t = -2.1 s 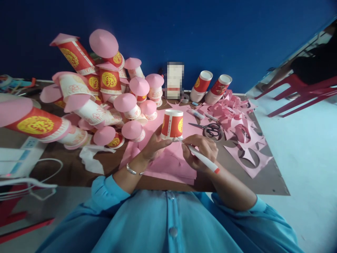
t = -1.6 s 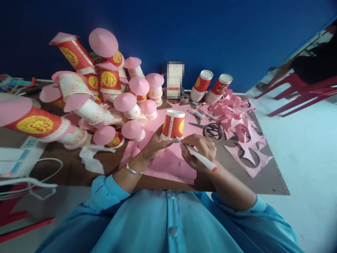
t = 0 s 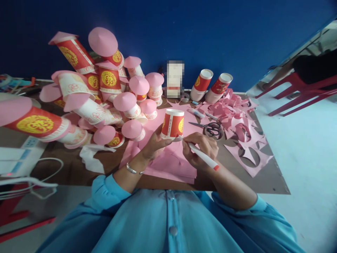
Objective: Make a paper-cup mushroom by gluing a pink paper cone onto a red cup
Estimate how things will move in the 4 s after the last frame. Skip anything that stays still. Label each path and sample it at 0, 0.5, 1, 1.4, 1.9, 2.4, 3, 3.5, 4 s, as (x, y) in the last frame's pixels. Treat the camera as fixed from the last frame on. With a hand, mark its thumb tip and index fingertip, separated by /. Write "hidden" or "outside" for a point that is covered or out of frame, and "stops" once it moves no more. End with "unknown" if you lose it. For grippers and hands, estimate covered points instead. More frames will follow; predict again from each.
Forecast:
left hand: (175, 139)/(176, 124) (177, 140)/(176, 124) (177, 141)/(175, 125) (177, 141)/(175, 123) (177, 140)/(175, 124) (178, 140)/(176, 123) (177, 140)/(175, 120) (173, 138)/(171, 116) (173, 138)/(171, 118)

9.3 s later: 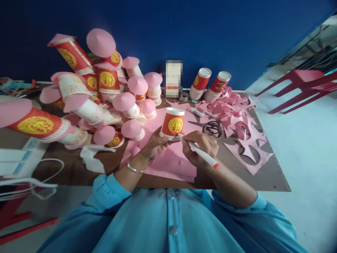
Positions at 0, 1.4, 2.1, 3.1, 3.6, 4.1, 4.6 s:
left hand: (171, 137)/(173, 126) (167, 133)/(171, 122) (170, 135)/(172, 120) (176, 137)/(173, 125) stops

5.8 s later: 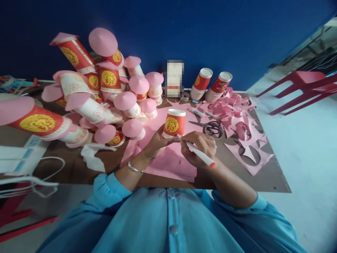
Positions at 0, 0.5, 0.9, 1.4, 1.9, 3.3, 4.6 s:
red paper cup with yellow emblem: (174, 124) (175, 125) (174, 124) (174, 124) (173, 124) (170, 123) (168, 120)
white marker pen with red end: (199, 153) (199, 153) (202, 153) (201, 153) (201, 153) (191, 128) (205, 142)
left hand: (179, 140)/(176, 125) (179, 140)/(177, 126) (177, 139)/(174, 127) (180, 139)/(177, 126) (178, 139)/(177, 127) (157, 132)/(175, 128) (171, 134)/(167, 113)
right hand: (182, 140)/(182, 142) (183, 139)/(182, 142) (184, 138)/(183, 141) (184, 138)/(183, 142) (184, 138)/(183, 142) (171, 148)/(189, 113) (189, 134)/(189, 130)

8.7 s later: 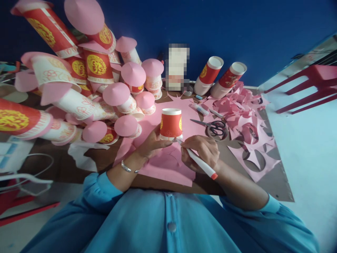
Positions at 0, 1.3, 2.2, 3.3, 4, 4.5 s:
left hand: (174, 143)/(175, 125) (170, 139)/(173, 118) (169, 140)/(172, 118) (169, 141)/(171, 117) (170, 141)/(173, 117) (165, 135)/(169, 116)

